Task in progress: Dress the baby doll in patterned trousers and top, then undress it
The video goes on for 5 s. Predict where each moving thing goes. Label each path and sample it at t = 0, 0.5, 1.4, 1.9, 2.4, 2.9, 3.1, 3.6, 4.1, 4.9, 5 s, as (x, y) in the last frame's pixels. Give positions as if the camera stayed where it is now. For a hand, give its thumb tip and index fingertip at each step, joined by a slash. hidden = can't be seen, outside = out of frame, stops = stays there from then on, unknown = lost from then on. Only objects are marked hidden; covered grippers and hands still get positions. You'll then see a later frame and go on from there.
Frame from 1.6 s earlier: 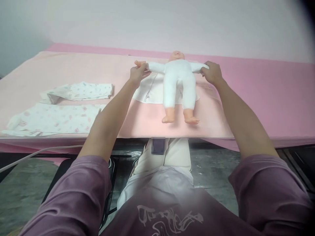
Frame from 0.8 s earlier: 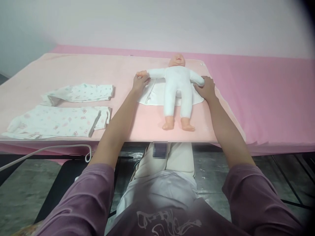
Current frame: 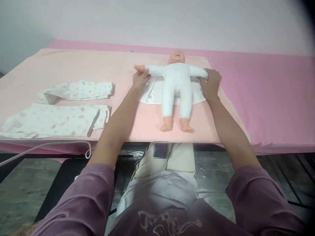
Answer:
white patterned baby top: (171, 90) (171, 90) (171, 90) (171, 90) (171, 90) (171, 90) (171, 90) (171, 90) (171, 90) (160, 89) (161, 89)
left hand: (147, 65)/(148, 68) (147, 66)/(147, 68) (150, 68)/(148, 69) (149, 67)/(147, 67) (141, 67)/(140, 68) (157, 79)/(150, 72) (156, 77)/(150, 71) (154, 79)/(147, 75) (158, 80)/(149, 72) (158, 82)/(152, 77) (158, 80)/(152, 77)
right hand: (199, 75)/(201, 70) (193, 81)/(197, 76) (195, 81)/(200, 76) (195, 82)/(201, 77) (195, 82)/(201, 78) (198, 80)/(201, 75) (199, 77)/(202, 74) (199, 80)/(203, 78) (169, 68)/(169, 61) (153, 66)/(158, 69) (154, 65)/(159, 69)

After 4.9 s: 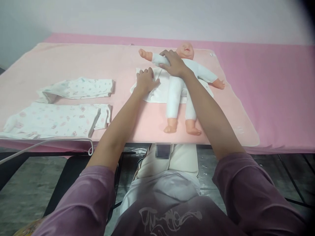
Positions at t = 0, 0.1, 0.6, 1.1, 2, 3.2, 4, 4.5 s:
baby doll with white cloth body: (183, 79) (183, 79) (183, 80) hidden hidden (171, 77) (170, 80) (168, 80)
white patterned baby top: (165, 88) (165, 88) (163, 88) (163, 86) (165, 85) (171, 86) (171, 82) (168, 83)
left hand: (161, 78)/(155, 73) (161, 77)/(155, 73) (159, 78)/(154, 76) (150, 60)/(145, 69) (159, 67)/(155, 65) (161, 65)/(157, 65) (198, 79)/(200, 70) (199, 64)/(193, 60)
right hand: (156, 61)/(161, 64) (157, 60)/(162, 64) (157, 64)/(158, 55) unknown

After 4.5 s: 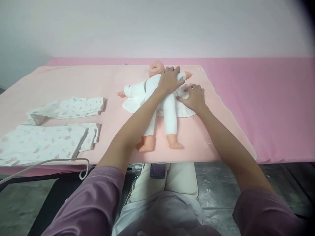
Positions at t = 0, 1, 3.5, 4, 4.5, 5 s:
white patterned baby top: (159, 98) (161, 96) (162, 96) (162, 96) (163, 96) (159, 92)
left hand: (188, 80)/(182, 76) (184, 84)/(178, 85) unknown
right hand: (178, 97)/(184, 92) (197, 84)/(196, 86) (190, 102)/(195, 101) (185, 102)/(188, 103) (198, 89)/(203, 92) (161, 110)/(165, 97)

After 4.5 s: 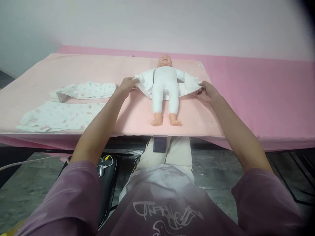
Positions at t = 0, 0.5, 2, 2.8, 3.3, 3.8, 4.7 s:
right hand: (196, 79)/(200, 82) (166, 94)/(169, 83) (192, 80)/(189, 76) (197, 82)/(199, 79) (190, 86)/(195, 87) (191, 82)/(195, 83) (194, 83)/(194, 81)

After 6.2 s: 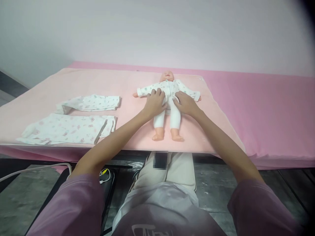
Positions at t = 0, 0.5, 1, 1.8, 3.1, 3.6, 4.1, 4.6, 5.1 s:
white patterned baby top: (167, 92) (167, 98) (167, 99) (167, 100) (168, 99) (169, 100) (168, 98) stops
left hand: (167, 102)/(164, 98) (136, 94)/(135, 92) (153, 79)/(150, 83) (146, 87)/(143, 88) (169, 78)/(170, 78) (185, 86)/(188, 86) (195, 77)/(197, 76) (162, 172)/(164, 170) (157, 151)/(158, 153)
right hand: (172, 98)/(176, 102) (199, 101)/(201, 99) (182, 83)/(184, 87) (187, 93)/(188, 87) (192, 103)/(197, 105) (192, 105)/(196, 101) (195, 97)/(203, 83) (181, 160)/(183, 154) (159, 164)/(166, 158)

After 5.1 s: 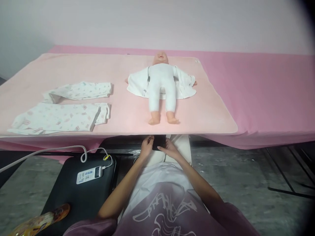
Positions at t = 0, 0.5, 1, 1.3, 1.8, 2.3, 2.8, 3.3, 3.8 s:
black smartphone: (159, 142) (161, 144) (166, 144) (164, 145) (164, 144) (165, 144) stops
left hand: (154, 137)/(155, 138) (155, 140)/(158, 140) (161, 140)/(163, 136) (159, 140)/(162, 136) (159, 141)/(162, 136) (160, 141)/(162, 136) (161, 141)/(163, 136) stops
right hand: (157, 147)/(163, 142) (158, 152)/(164, 144) (166, 147)/(167, 142) (165, 148)/(167, 139) (163, 152)/(167, 138) (164, 152)/(167, 137) (164, 152)/(168, 138) (165, 150)/(169, 137) (166, 149)/(169, 136)

